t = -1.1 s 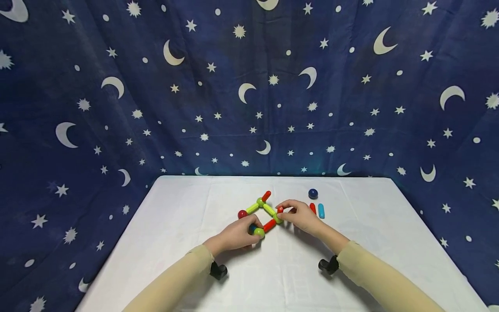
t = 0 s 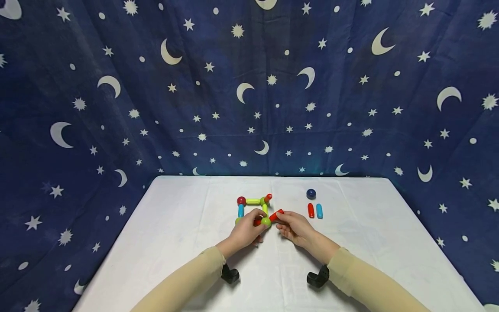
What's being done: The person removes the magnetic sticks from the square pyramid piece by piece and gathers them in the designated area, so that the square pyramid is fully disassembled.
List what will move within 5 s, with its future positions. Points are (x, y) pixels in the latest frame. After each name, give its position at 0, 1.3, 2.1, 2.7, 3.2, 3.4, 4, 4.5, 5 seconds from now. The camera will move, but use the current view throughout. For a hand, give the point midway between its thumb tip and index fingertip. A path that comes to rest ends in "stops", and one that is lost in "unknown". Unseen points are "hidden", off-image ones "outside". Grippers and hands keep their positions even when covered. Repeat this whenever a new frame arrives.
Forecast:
red magnetic stick: (276, 215) (276, 214) (277, 215) (278, 216) (291, 208) (309, 201) (330, 210) stops
right hand: (279, 215) (280, 215) (280, 215) (280, 216) (295, 207) (313, 199) (334, 209) stops

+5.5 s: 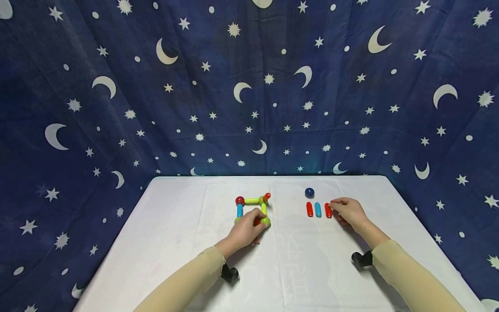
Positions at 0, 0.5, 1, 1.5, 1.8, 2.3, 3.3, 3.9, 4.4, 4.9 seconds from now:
red magnetic stick: (267, 197) (272, 204) (274, 213) (274, 213) (273, 213) (273, 213) (273, 214) (287, 207) (337, 198) (341, 209)
green magnetic ball: (263, 200) (269, 207) (271, 216) (265, 221) stops
lime green magnetic stick: (252, 201) (259, 205) (264, 210) stops
red magnetic ball: (240, 201) (247, 202) (255, 202) (262, 200) stops
left hand: (268, 224) (269, 231) (260, 236) (251, 225) (265, 221) stops
right hand: (334, 205) (300, 204) (271, 216) (276, 213) (275, 211) (276, 213) (277, 213) (292, 205) (341, 196) (345, 208)

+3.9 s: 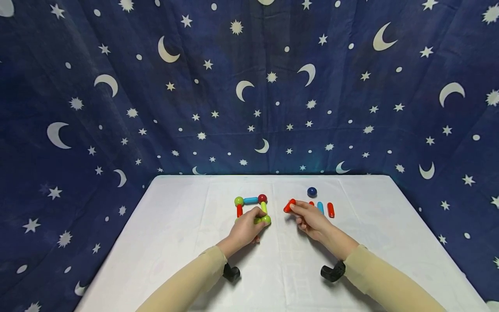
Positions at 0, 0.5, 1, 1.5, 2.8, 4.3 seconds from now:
red magnetic stick: (289, 206) (340, 197) (344, 209) stops
right hand: (294, 205) (344, 196) (348, 208) (345, 210) (350, 206) (271, 222)

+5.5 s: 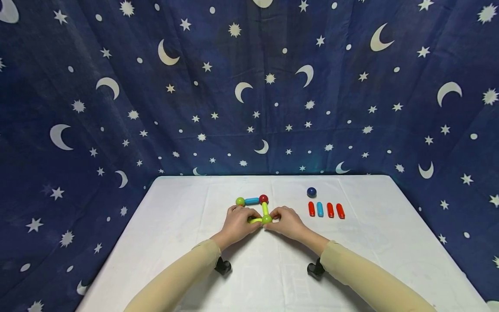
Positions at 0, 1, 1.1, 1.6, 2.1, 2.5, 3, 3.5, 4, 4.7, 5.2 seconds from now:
green magnetic ball: (267, 220) (275, 219) (277, 218) (278, 212) (270, 215) (270, 215) (270, 215) (270, 215) (271, 212) (317, 184) (325, 190)
lime green magnetic stick: (265, 209) (269, 209) (270, 209) (267, 209) (257, 215) stops
red magnetic ball: (264, 199) (263, 201) (263, 200) (255, 204) (245, 215) hidden hidden hidden hidden (243, 213) (243, 213)
magnetic stick and ball structure: (253, 211) (253, 216) (252, 218) (248, 228) (247, 239) (249, 244) stops
left hand: (263, 223) (257, 235) (255, 239) (260, 251) (273, 251) (261, 213) (265, 215) (264, 217) (264, 218) (253, 217) (253, 217)
right hand: (268, 224) (276, 221) (277, 220) (278, 214) (269, 217) (270, 216) (270, 216) (270, 217) (272, 214) (320, 185) (328, 191)

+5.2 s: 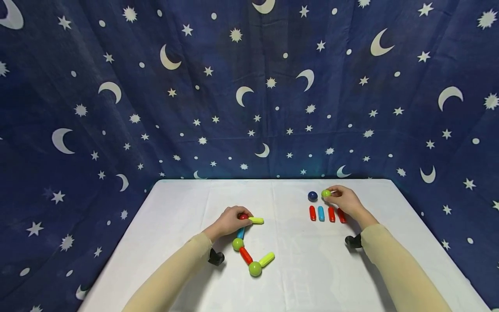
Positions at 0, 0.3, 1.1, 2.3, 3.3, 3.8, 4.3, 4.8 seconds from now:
lime green magnetic stick: (257, 221) (257, 221) (257, 221) (281, 228) (277, 225) (277, 224) (298, 208) (354, 209)
red magnetic ball: (244, 217) (244, 217) (244, 217) (269, 220) stops
left hand: (253, 221) (253, 222) (254, 222) (277, 223) (270, 221) stops
right hand: (329, 195) (329, 197) (328, 197) (288, 215) (278, 228) (278, 228) (300, 209) (357, 208)

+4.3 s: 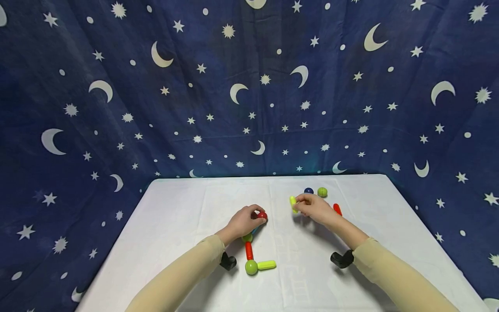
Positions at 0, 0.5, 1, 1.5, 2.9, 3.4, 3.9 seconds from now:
lime green magnetic stick: (294, 205) (349, 205) (349, 210) (348, 210) hidden (347, 210) (347, 210)
left hand: (267, 218) (266, 218) (266, 218) (266, 218) (258, 227) stops
right hand: (296, 206) (353, 203) (352, 208) (350, 209) (334, 191) (272, 221) (270, 226)

